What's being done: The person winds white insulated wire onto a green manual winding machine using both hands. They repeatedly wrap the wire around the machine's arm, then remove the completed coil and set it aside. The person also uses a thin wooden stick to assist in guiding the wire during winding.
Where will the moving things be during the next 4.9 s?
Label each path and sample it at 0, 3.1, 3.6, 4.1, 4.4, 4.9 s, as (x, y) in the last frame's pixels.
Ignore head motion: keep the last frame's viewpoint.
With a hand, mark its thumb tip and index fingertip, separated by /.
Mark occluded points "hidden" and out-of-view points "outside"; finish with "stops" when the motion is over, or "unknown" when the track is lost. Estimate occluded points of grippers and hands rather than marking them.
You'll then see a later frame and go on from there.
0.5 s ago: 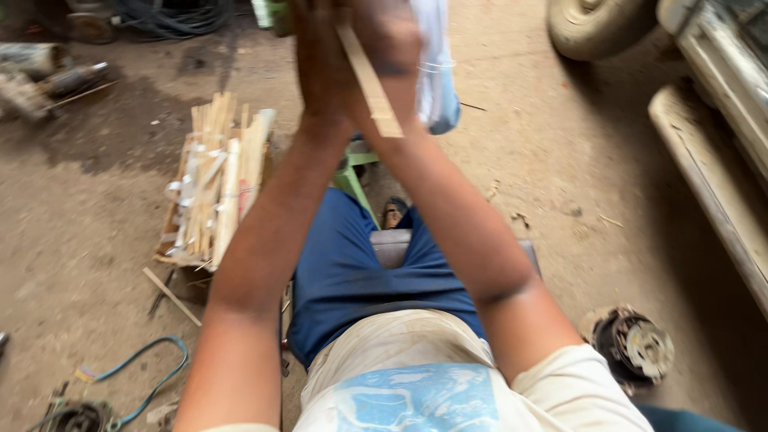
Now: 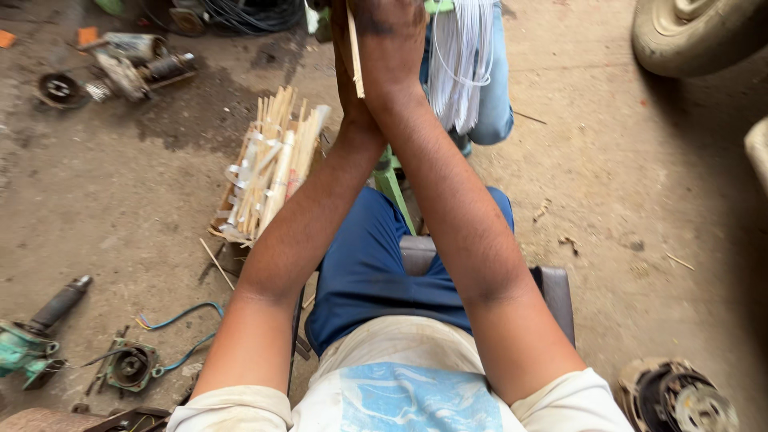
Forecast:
thin wooden stick: (355, 50) hidden hidden hidden (458, 259) (468, 320)
left hand: (390, 44)/(373, 21) (461, 39)/outside (430, 37)/outside (425, 34)/outside (415, 29)/outside (383, 24)/outside

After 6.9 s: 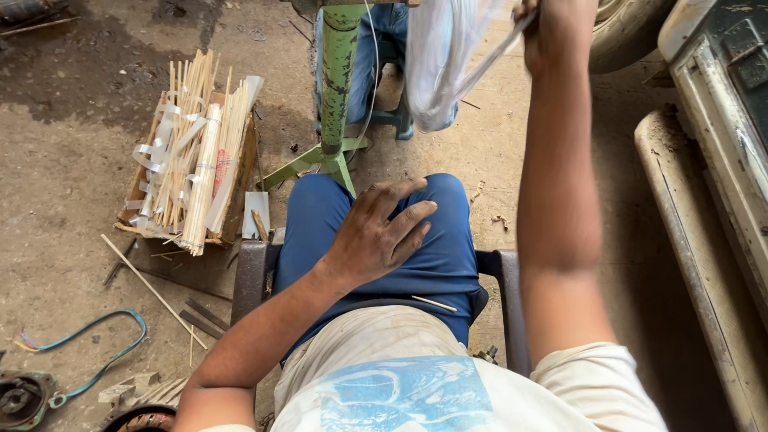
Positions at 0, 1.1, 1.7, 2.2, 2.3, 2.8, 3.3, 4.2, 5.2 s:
coil of white insulated wire: (450, 60) (461, 266) (478, 227) (457, 247) (477, 243) (444, 213) (461, 188) (372, 252) (393, 243)
left hand: (427, 225)/(433, 200) (482, 205)/(502, 175) (381, 262)/(394, 246) (457, 319)/(542, 236) (476, 258)/(530, 202) (477, 194)/(477, 184) (443, 261)/(467, 250) (345, 240)/(372, 259) (395, 263)/(411, 185)
right hand: outside (526, 257)/(523, 234) (570, 259)/(565, 241) (539, 257)/(536, 240) (542, 254)/(538, 237) (490, 210)/(501, 197) (571, 248)/(546, 254) (387, 233)/(373, 180) (418, 191)/(427, 169)

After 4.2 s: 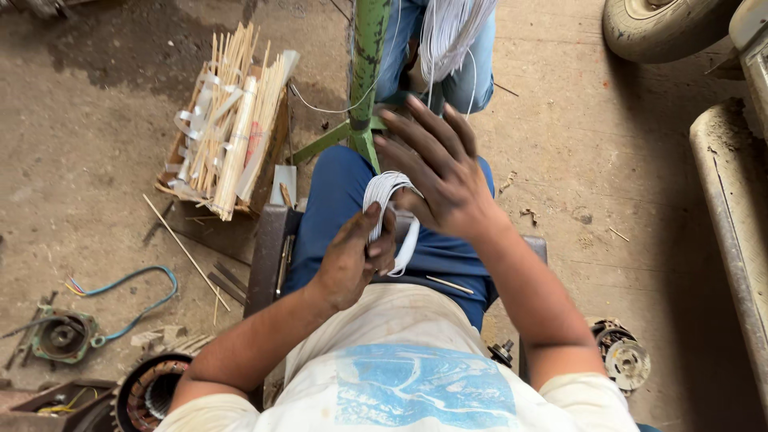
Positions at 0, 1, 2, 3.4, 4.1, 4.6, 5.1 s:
coil of white insulated wire: (391, 216) (410, 203) (420, 171) (412, 172) (408, 165) (387, 158) (406, 166)
left hand: (365, 203)/(391, 225) (412, 219)/(435, 144) (378, 168)/(409, 100) (401, 179)/(418, 108) (406, 162)/(421, 107) (384, 166)/(398, 108) (415, 177)/(424, 111)
right hand: (407, 193)/(397, 140) (444, 157)/(455, 134) (436, 244)/(478, 198) (418, 234)/(425, 237) (401, 239)/(410, 212) (551, 166)/(541, 160) (575, 157)/(551, 157)

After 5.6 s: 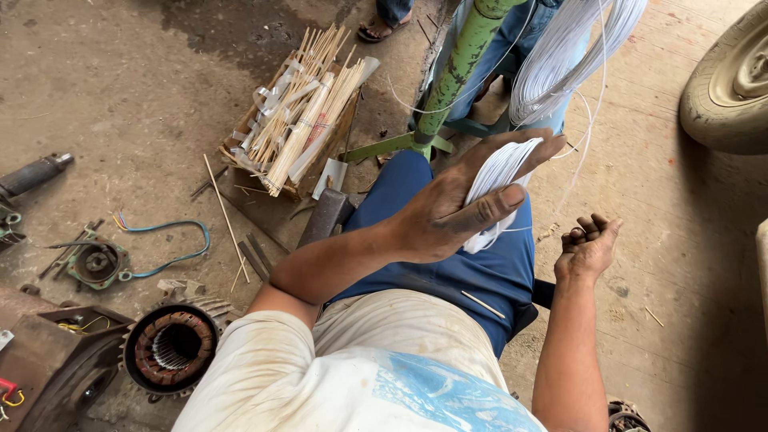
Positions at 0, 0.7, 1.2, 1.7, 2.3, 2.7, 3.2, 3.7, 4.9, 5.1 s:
coil of white insulated wire: (498, 186) (504, 185) (508, 180) (495, 174) (502, 180) (505, 181) (482, 192) stops
left hand: (516, 196)/(534, 139) (527, 195)/(545, 138) (526, 197)/(548, 137) (519, 196)/(535, 138) (516, 208)/(536, 144) (518, 209)/(551, 158) (500, 213)/(518, 150) (501, 214)/(517, 150) (494, 207)/(512, 145) (497, 209)/(513, 146)
right hand: (623, 223)/(596, 218) (611, 219)/(585, 217) (610, 216)/(583, 216) (608, 213)/(582, 213) (607, 214)/(582, 215) (605, 214)/(580, 215) (592, 217)/(567, 217) (588, 214)/(564, 215) (582, 212)/(558, 214) (582, 212)/(558, 214)

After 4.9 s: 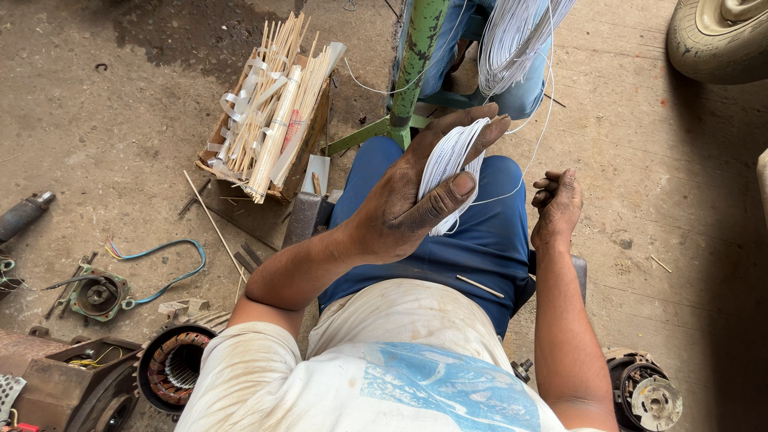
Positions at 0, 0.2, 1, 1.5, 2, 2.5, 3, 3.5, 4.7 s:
coil of white insulated wire: (450, 168) (452, 169) (455, 172) (456, 169) (453, 170) (455, 170) (455, 170) (453, 171) (519, 50)
left hand: (466, 184)/(480, 117) (469, 186)/(481, 117) (475, 188)/(487, 119) (475, 184)/(485, 118) (475, 185)/(486, 118) (478, 188)/(487, 118) (477, 188)/(485, 119) (474, 189)/(484, 122) outside
right hand: (573, 171)/(550, 176) (573, 171)/(550, 177) (572, 171)/(550, 177) (570, 170)/(549, 177) (571, 167)/(550, 174) (571, 168)/(550, 175) (572, 167)/(550, 174) (567, 169)/(547, 176) (557, 75)/(576, 25)

